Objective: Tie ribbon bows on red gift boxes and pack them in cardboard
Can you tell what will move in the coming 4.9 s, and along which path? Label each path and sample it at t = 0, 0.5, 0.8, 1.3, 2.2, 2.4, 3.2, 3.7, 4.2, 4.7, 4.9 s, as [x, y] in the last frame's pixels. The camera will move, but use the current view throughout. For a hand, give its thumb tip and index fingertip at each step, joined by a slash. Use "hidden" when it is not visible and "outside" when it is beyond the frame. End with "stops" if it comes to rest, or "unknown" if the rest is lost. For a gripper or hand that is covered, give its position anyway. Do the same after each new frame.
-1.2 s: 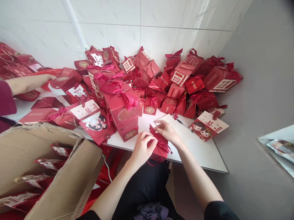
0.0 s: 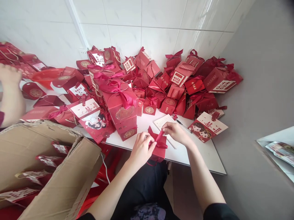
small red gift box with ribbon and cord handle: [158, 147] [158, 147] [158, 147] [158, 148] [155, 148] [156, 148] [155, 148] [155, 148] [157, 150] [156, 140] [155, 141]
left hand: [154, 142]/[154, 144] [154, 142]/[154, 144] [154, 142]/[154, 144] [154, 142]/[153, 144] [148, 142]/[143, 149] [148, 142]/[143, 148] [148, 131]/[148, 134] [150, 130]/[148, 133] [148, 135]/[146, 139] [147, 185]/[154, 177] [141, 192]/[152, 185]
right hand: [163, 129]/[163, 131] [164, 128]/[163, 130] [165, 125]/[164, 126] [152, 129]/[152, 132] [165, 142]/[169, 154] [167, 142]/[169, 153] [168, 138]/[166, 138] [165, 131]/[164, 131] [169, 138]/[172, 132] [173, 143]/[183, 129] [158, 154]/[173, 130]

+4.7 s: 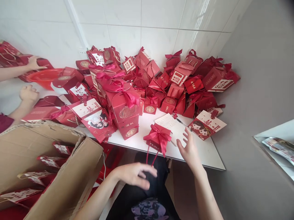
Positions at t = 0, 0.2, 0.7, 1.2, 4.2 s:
small red gift box with ribbon and cord handle: [158, 138] [157, 139] [156, 141] [140, 160] hidden
left hand: [150, 181]/[157, 173] [146, 187]/[156, 180] [144, 138]/[143, 136] outside [108, 120]/[96, 99]
right hand: [174, 141]/[184, 127] [160, 152]/[174, 128] [158, 154]/[172, 128] [140, 189]/[167, 147] unknown

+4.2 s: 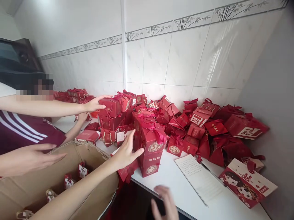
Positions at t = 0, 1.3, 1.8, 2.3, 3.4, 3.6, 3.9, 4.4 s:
small red gift box with ribbon and cord handle: hidden [175, 169] [175, 169] [175, 169] [175, 169] [174, 166] [175, 166] [181, 152]
red gift box with cartoon couple and white flap: [126, 169] [128, 162] [128, 151] [119, 148] stops
left hand: [141, 148]/[134, 130] [123, 187]/[130, 158] [123, 163]/[127, 151] [113, 142]/[114, 144] [129, 164]/[135, 152] [135, 175]/[142, 171] [126, 181]/[128, 182] [127, 183]/[127, 182]

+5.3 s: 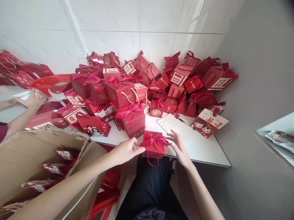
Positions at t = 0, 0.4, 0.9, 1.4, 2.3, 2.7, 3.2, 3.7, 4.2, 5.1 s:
small red gift box with ribbon and cord handle: [154, 145] [153, 144] [154, 143] [162, 145] stops
left hand: [144, 149]/[137, 150] [145, 140]/[140, 145] [122, 147]/[121, 151] [156, 97]/[157, 102] [160, 136]/[158, 136] [156, 137]/[156, 136] [156, 136]/[156, 136] [156, 137]/[156, 136] [154, 137]/[154, 136] [151, 136]/[154, 136]
right hand: [171, 143]/[169, 132] [164, 135]/[164, 141] [190, 131]/[192, 137] [177, 99]/[177, 105] [163, 134]/[159, 136] [162, 135]/[161, 138] [162, 136]/[161, 137] [161, 136]/[163, 140] [161, 137]/[161, 139] [163, 137]/[164, 141]

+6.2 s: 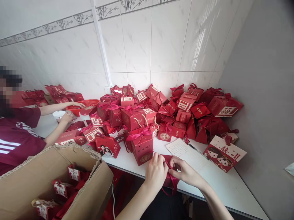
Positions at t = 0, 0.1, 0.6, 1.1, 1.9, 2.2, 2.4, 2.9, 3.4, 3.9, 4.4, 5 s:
small red gift box with ribbon and cord handle: [170, 173] [169, 172] [169, 171] [169, 169] [169, 170] [169, 170] [169, 170] [168, 171] [167, 174] [168, 170] [171, 172] [180, 176]
left hand: [161, 163]/[164, 163] [161, 163]/[163, 163] [159, 157]/[159, 158] [159, 162]/[161, 157] [143, 155]/[143, 167] [147, 161]/[143, 171] [144, 157]/[144, 167] [136, 150]/[126, 147] [137, 148]/[136, 148] [166, 133]/[167, 136] [171, 135]/[172, 133] [179, 134]/[177, 137]
right hand: [172, 171]/[174, 170] [172, 169]/[176, 168] [176, 156]/[175, 157] [184, 161]/[184, 164] [215, 154]/[214, 154] [212, 145]/[209, 145] [200, 143]/[200, 143] [200, 145]/[199, 146] [194, 144]/[191, 146] [177, 138]/[179, 139] [183, 134]/[180, 137] [179, 134]/[178, 134]

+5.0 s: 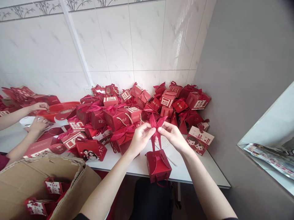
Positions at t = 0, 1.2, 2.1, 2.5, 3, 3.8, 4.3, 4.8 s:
left hand: [156, 129]/[156, 132] [157, 137]/[158, 139] [127, 166]/[125, 171] [149, 162]/[148, 161] [149, 162]/[146, 168] [147, 157]/[145, 164] [153, 152]/[147, 158] [155, 159]/[153, 161]
right hand: [156, 129]/[156, 129] [162, 139]/[157, 134] [189, 159]/[190, 156] [166, 156]/[167, 159] [167, 158]/[173, 165] [172, 158]/[176, 165] [161, 150]/[161, 154] [158, 155]/[156, 154]

